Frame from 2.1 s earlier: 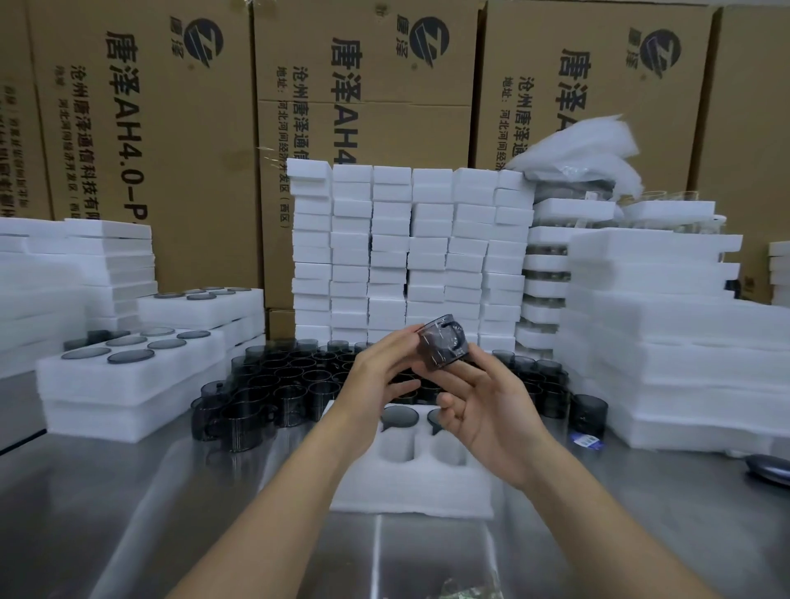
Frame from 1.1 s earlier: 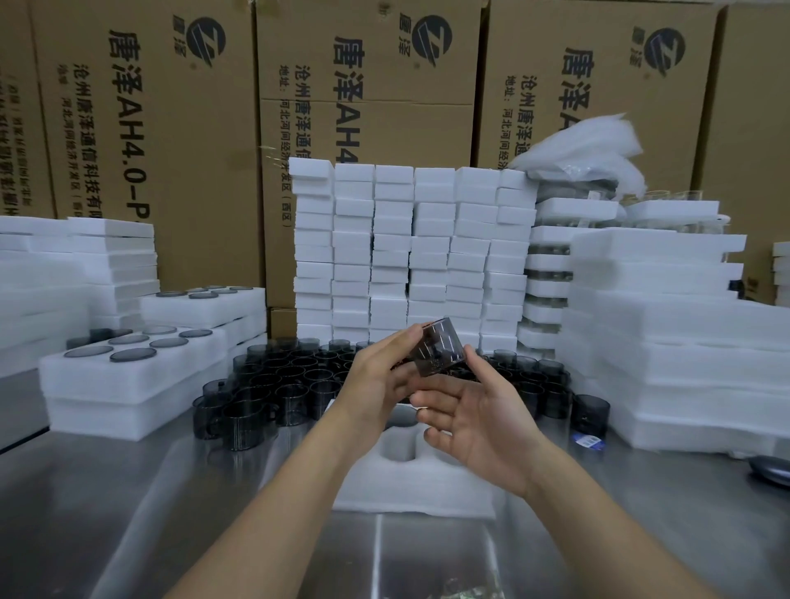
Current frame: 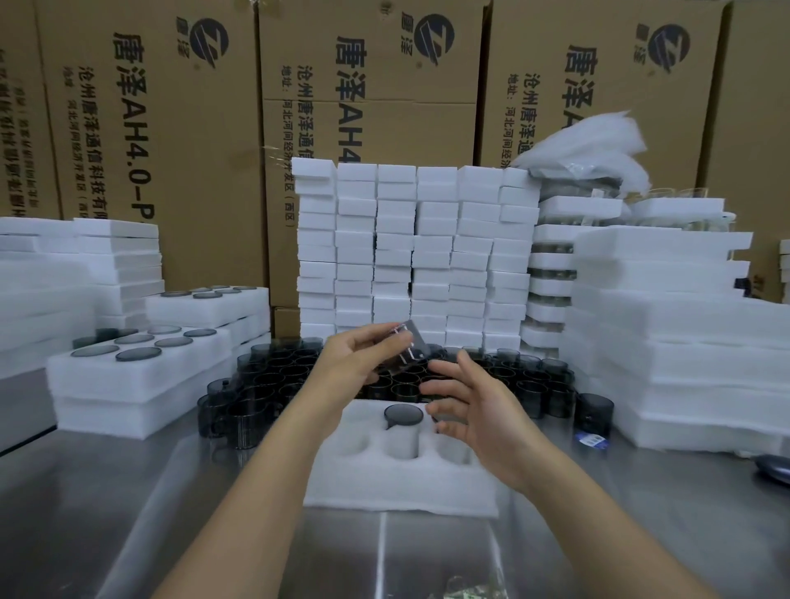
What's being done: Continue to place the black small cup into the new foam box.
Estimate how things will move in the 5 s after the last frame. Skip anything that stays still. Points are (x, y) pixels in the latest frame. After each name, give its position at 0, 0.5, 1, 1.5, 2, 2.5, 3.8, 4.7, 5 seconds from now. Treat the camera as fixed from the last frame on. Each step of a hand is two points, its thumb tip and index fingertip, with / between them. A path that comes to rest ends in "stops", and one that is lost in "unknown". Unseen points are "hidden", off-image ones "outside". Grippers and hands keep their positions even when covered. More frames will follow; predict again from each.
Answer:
small black glass cup: (405, 347) (366, 396) (355, 398) (355, 403) (354, 408) (354, 413) (354, 413) hidden hidden
small black glass cup: (594, 414) (594, 414) (594, 414) (594, 414) (594, 414) (594, 414) hidden (425, 360) (424, 351)
left hand: (408, 330)/(406, 322) (385, 391)/(373, 369) (378, 404)/(367, 379) (371, 392)/(370, 373) (369, 405)/(369, 387) unknown
right hand: (455, 350)/(425, 365) (439, 407)/(442, 403) (442, 408)/(442, 408) (442, 407)/(443, 410) (443, 409)/(443, 417) unknown

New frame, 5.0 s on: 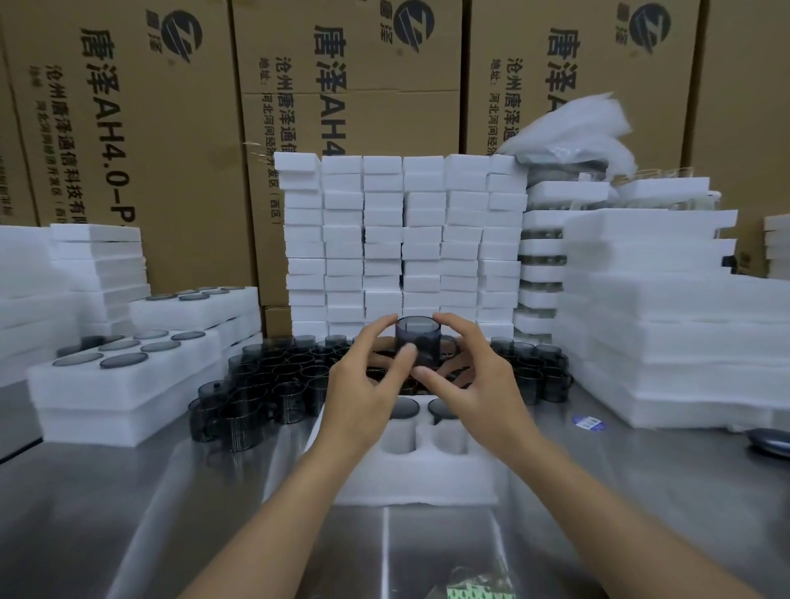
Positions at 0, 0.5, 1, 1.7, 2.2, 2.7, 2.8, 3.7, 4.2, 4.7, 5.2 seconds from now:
small black glass cup: (417, 342) (424, 356) (413, 351) (412, 338) (409, 343) (404, 344) (407, 343) (401, 353) (340, 406) (355, 398) (380, 394)
left hand: (410, 345)/(402, 313) (391, 338)/(411, 336) (387, 341)/(409, 337) (399, 333)/(414, 337) (377, 322)/(412, 328) (370, 316)/(397, 319) (382, 316)/(402, 315) (393, 325)/(413, 341) (352, 377)/(350, 373) (369, 358)/(364, 366) (391, 376)/(387, 372)
right hand: (420, 367)/(434, 317) (441, 329)/(423, 358) (405, 373)/(425, 325) (403, 367)/(422, 328) (428, 343)/(391, 366) (419, 335)/(391, 358) (429, 332)/(385, 366) (426, 339)/(391, 373) (446, 371)/(443, 387) (410, 387)/(414, 380) (403, 375)/(403, 389)

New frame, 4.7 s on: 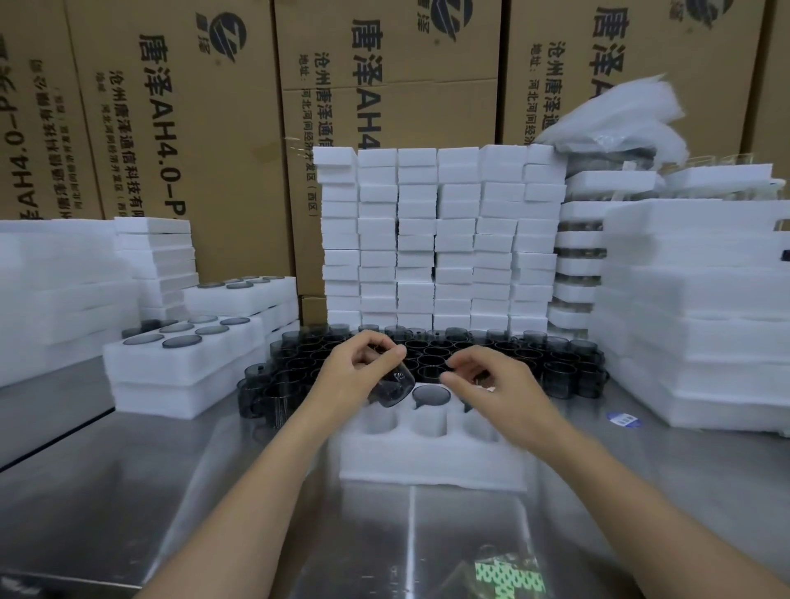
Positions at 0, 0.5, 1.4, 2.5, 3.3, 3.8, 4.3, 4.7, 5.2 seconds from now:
small black glass cup: (390, 383) (418, 380) (383, 412) hidden (392, 422) stops
small black glass cup: hidden hidden hidden hidden (476, 335) (459, 324) (438, 347) (463, 322) (454, 322)
left hand: (403, 346)/(398, 353) (425, 363)/(420, 359) (405, 358)/(391, 387) (441, 407)/(441, 389) (456, 353)/(458, 290) (458, 343)/(439, 300) (410, 328)/(440, 353) (439, 310)/(451, 311) (435, 295)/(462, 315)
right hand: (443, 375)/(446, 368) (436, 363)/(436, 377) (432, 372)/(429, 380) (500, 400)/(506, 367) (477, 360)/(483, 308) (469, 361)/(468, 299) (444, 371)/(458, 338) (448, 353)/(486, 314) (471, 320)/(423, 349)

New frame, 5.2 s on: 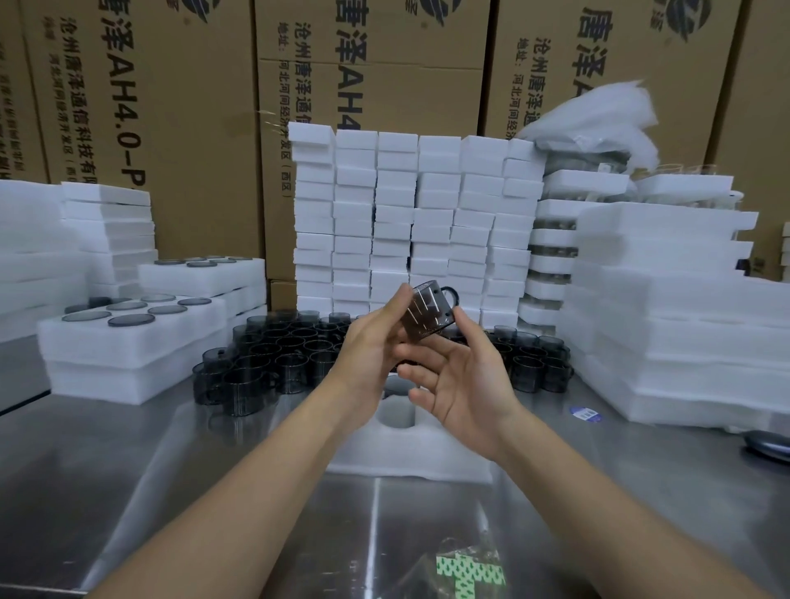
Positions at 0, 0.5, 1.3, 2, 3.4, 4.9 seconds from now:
small black glass cup: (428, 310) (432, 311) (433, 325) (434, 352) hidden (407, 416)
left hand: (410, 280)/(436, 303) (415, 280)/(435, 286) (424, 297)/(445, 307) (454, 348)/(450, 337) (476, 424)/(451, 378) (445, 351)/(436, 280)
right hand: (446, 309)/(394, 338) (449, 309)/(400, 338) (446, 310)/(414, 369) (455, 329)/(449, 348) (485, 354)/(475, 376) (434, 337)/(449, 322)

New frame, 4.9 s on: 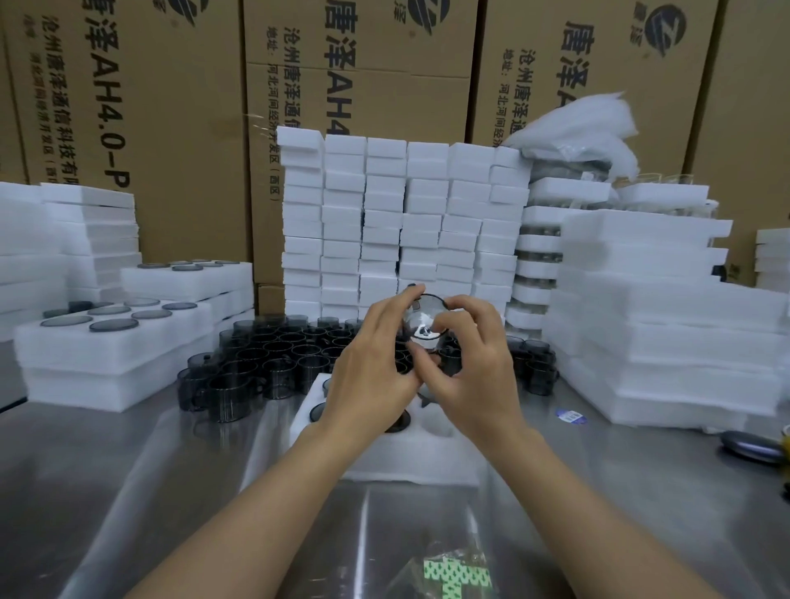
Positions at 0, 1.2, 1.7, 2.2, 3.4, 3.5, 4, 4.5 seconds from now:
small black glass cup: (425, 321) (423, 325) (431, 304) (415, 310) (449, 402) (443, 402) (443, 411) (452, 423)
left hand: (432, 356)/(423, 285) (401, 311)/(436, 334) (389, 297)/(404, 294) (394, 292)/(423, 308) (467, 384)/(455, 381) (465, 387)/(445, 379) (454, 403)/(451, 395) (499, 439)/(485, 363)
right hand: (422, 342)/(437, 327) (416, 352)/(435, 297) (422, 332)/(456, 306) (431, 315)/(392, 335) (534, 342)/(501, 370) (529, 341)/(497, 370) (525, 342)/(495, 372) (518, 342)/(490, 374)

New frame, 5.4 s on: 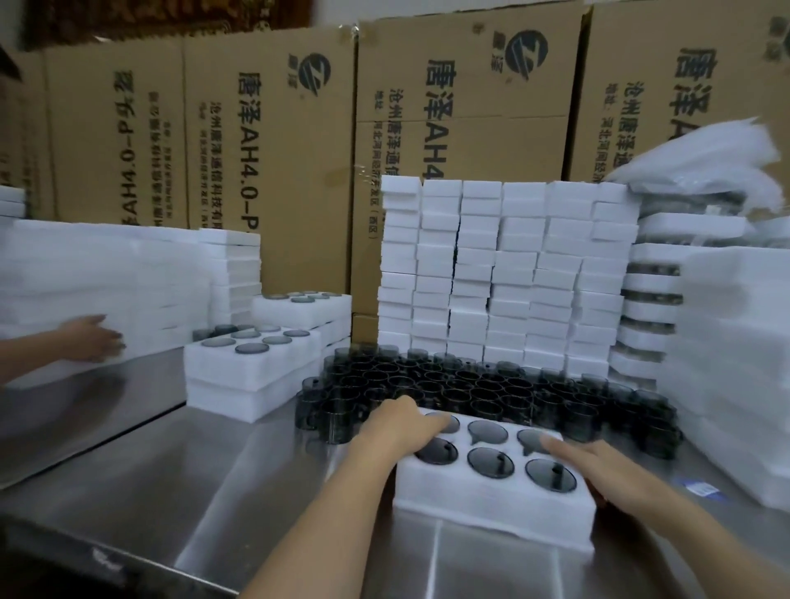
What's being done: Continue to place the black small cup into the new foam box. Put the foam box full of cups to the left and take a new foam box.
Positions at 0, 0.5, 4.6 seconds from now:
small black glass cup: (444, 424) (442, 399) hidden
white six-slot foam box: (494, 477) (497, 455) (284, 316)
left hand: (457, 419)/(416, 421) (443, 381)/(438, 401) unknown
right hand: (540, 430)/(561, 480) (547, 404)/(543, 423) (278, 356)/(278, 315)

